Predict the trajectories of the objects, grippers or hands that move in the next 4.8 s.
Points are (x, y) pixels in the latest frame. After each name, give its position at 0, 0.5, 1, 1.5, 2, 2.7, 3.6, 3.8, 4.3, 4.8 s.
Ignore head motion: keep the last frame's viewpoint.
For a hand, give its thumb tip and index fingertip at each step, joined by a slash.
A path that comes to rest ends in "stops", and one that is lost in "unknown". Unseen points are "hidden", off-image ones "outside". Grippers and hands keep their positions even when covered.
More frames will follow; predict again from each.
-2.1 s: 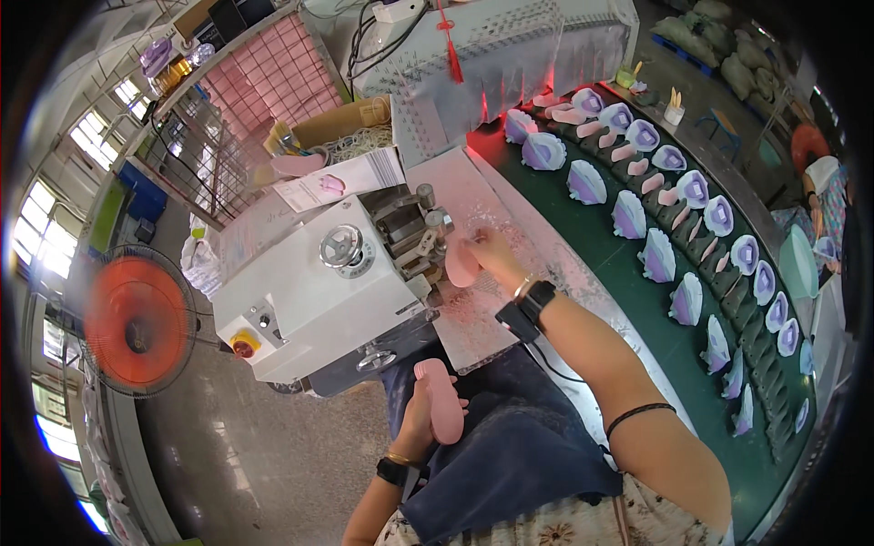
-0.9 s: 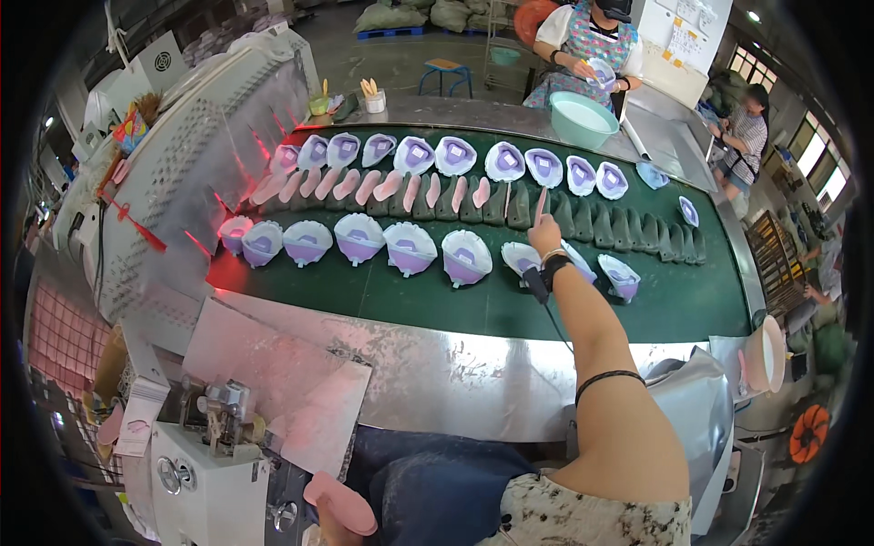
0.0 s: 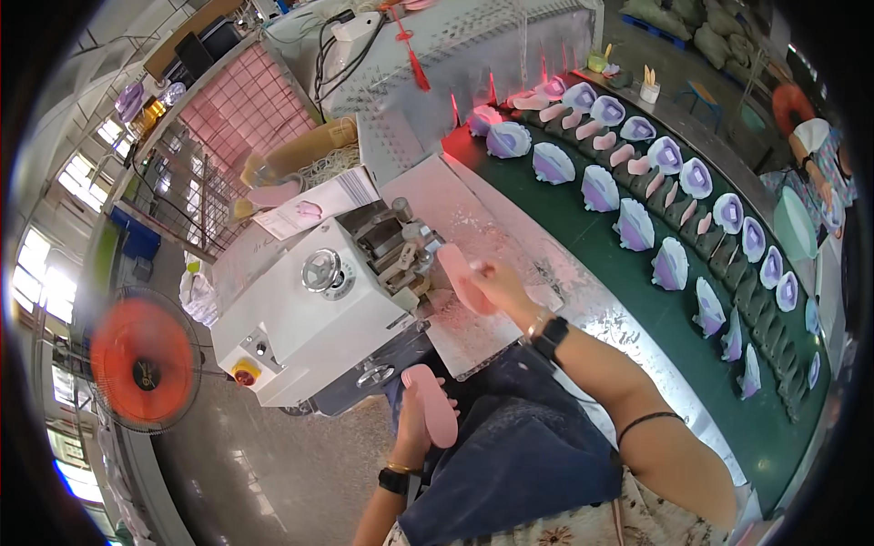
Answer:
stack of pink insoles: (432, 404) (415, 414) (423, 406) (453, 399) (452, 396) (428, 426) (451, 405) (454, 406) (444, 395) (429, 430)
pink insole: (463, 278) (448, 263) (581, 195) (747, 278) (735, 266) stops
pink insole: hidden hidden hidden hidden (492, 381) (450, 258) (758, 300) (761, 286) (747, 277) (747, 277)
pink insole: hidden hidden hidden hidden hidden hidden hidden hidden (458, 350) (449, 258)
left hand: (414, 382)/(441, 380) (401, 404)/(417, 396) (413, 400)/(418, 389) (443, 390)/(455, 391) (452, 382)/(461, 376) (415, 409)/(432, 407) (436, 390)/(455, 393) (448, 392)/(460, 397) (436, 373)/(454, 369) (418, 409)/(437, 407)
right hand: (468, 277)/(474, 277) (452, 236)/(455, 232) (571, 206)/(569, 203) (727, 285)/(731, 278) (490, 369)/(497, 365) (465, 242)/(475, 234) (740, 307)/(743, 306) (734, 288)/(738, 281) (472, 361)/(477, 358) (469, 253)/(474, 232)

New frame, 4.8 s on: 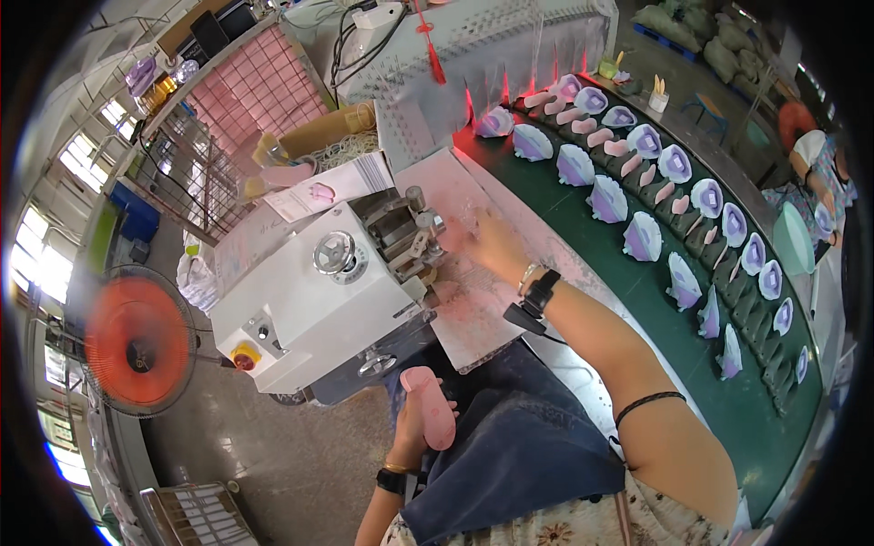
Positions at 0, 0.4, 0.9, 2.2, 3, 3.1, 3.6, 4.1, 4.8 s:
stack of pink insoles: (430, 407) (418, 410) (441, 394) (429, 416) (411, 426) (408, 423) (439, 403) (482, 400) (433, 401)
pink insole: (453, 238) (450, 229) (717, 266) hidden hidden hidden hidden (730, 271) (730, 271)
pink insole: hidden hidden hidden (468, 276) (462, 255) (452, 248) (647, 225) (754, 301) (738, 285)
left hand: (421, 384)/(438, 384) (406, 390)/(419, 388) (436, 367)/(447, 367) (407, 392)/(436, 392) (399, 408)/(413, 407) (396, 407)/(410, 405) (431, 384)/(443, 386) (486, 402)/(480, 409) (416, 375)/(444, 373)
right hand: (473, 233)/(478, 214) (449, 211)/(459, 219) (701, 275)/(710, 275) (460, 255)/(467, 250) (466, 232)/(476, 226) (456, 230)/(465, 231) (640, 235)/(641, 239) (725, 295)/(731, 289) (482, 305)/(484, 298)

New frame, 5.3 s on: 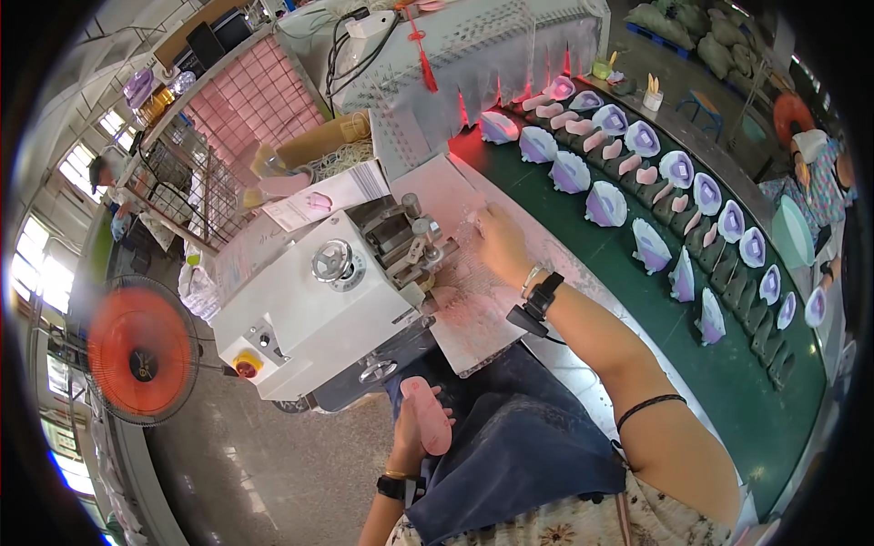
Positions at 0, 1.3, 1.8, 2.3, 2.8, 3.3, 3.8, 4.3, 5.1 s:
stack of pink insoles: (427, 415) (454, 398) (441, 393) (432, 414) (431, 412) (447, 399) (440, 411) (473, 400) (439, 421)
pink insole: (462, 235) (740, 283) stops
pink insole: hidden hidden (476, 331) (459, 239) (491, 198) (755, 294) stops
left hand: (409, 394)/(433, 389) (454, 387)/(465, 384) (438, 372)/(451, 367) (417, 394)/(443, 389) (420, 394)/(434, 392) (449, 380)/(460, 381) (454, 386)/(462, 388) (469, 380)/(479, 380) (422, 397)/(454, 392)
right hand: (470, 234)/(477, 222) (720, 277)/(724, 272) (475, 334)/(481, 331) (474, 241)/(483, 232) (479, 211)/(483, 215) (727, 300)/(730, 301) (715, 293)/(723, 288) (584, 297)/(579, 296) (474, 253)/(475, 237)

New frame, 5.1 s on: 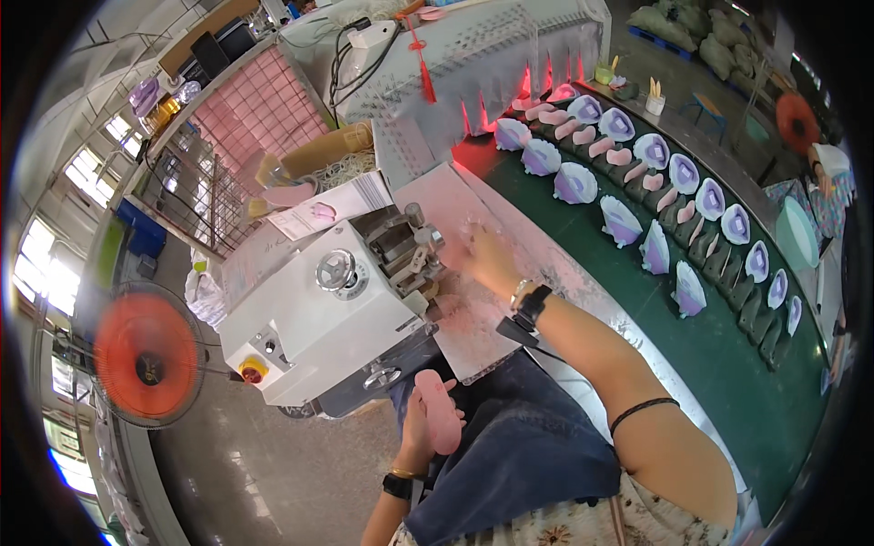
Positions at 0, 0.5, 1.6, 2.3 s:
stack of pink insoles: (438, 411) (429, 413) (467, 398) (435, 422)
pink insole: (455, 250) (468, 226) (758, 291) (758, 291)
left hand: (420, 387)/(453, 383) (420, 395)/(439, 389) (469, 383)/(486, 381) (407, 398)/(446, 395)
right hand: (468, 246)/(469, 231) (462, 222)/(469, 225) (590, 299)/(589, 300) (473, 252)/(481, 245)

